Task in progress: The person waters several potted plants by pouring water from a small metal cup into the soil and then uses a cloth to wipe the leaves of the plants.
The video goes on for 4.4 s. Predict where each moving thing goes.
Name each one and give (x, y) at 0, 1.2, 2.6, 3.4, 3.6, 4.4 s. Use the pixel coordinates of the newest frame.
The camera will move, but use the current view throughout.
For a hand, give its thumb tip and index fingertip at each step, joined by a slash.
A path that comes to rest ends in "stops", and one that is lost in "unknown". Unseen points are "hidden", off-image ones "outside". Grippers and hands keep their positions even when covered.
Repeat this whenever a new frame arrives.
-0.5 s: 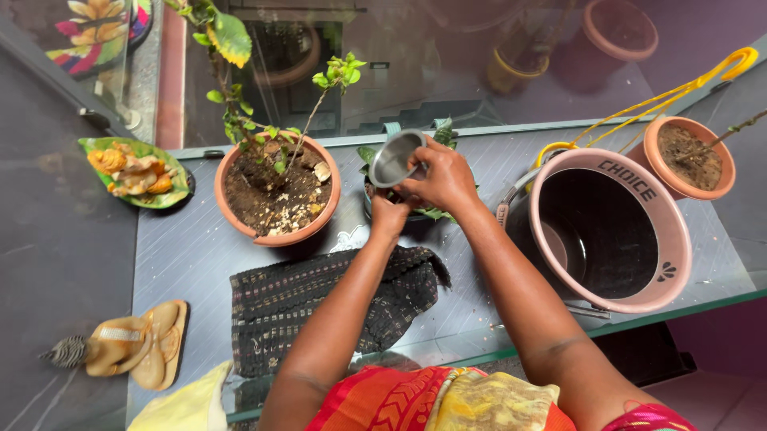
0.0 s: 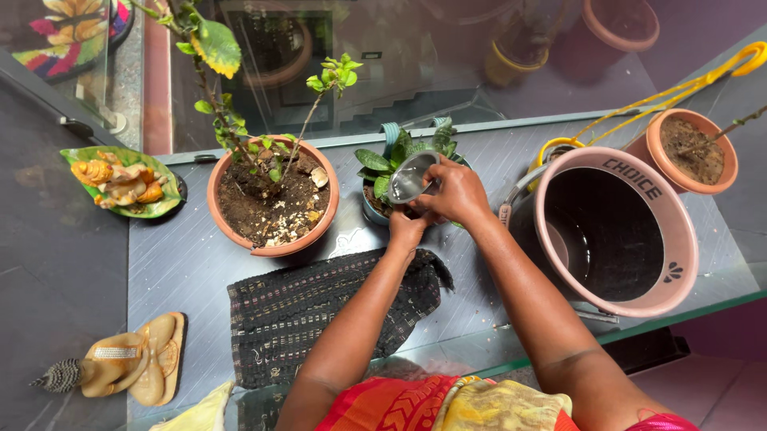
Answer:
small steel cup: (413, 178) (360, 160) (322, 171) stops
left hand: (440, 212)/(426, 200) (396, 192)/(373, 174) (367, 192)/(352, 182) stops
right hand: (419, 201)/(430, 180) (370, 185)/(379, 161) (337, 194)/(339, 169) stops

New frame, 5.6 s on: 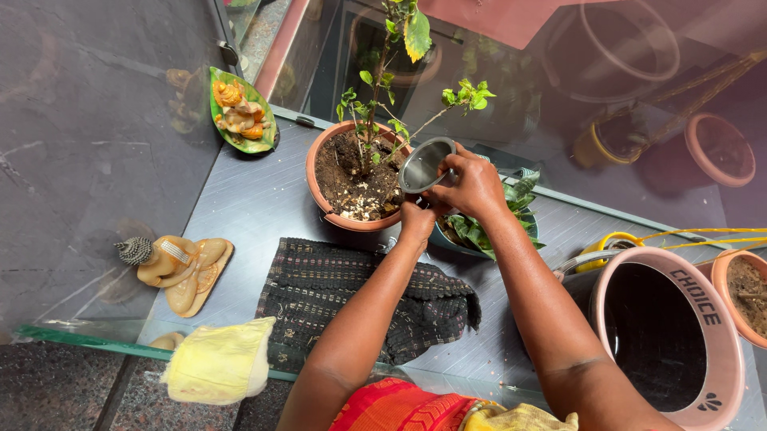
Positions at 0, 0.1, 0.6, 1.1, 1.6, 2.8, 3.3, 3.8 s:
small steel cup: (428, 166) (427, 166) (427, 167) (426, 168) (428, 168) (427, 167) (427, 167) (459, 172)
right hand: (432, 191)/(444, 172) (433, 191)/(444, 172) (433, 191)/(443, 171) (432, 192)/(443, 173) (432, 192)/(444, 172) (432, 192)/(443, 172) (433, 191)/(444, 173) (468, 195)/(484, 184)

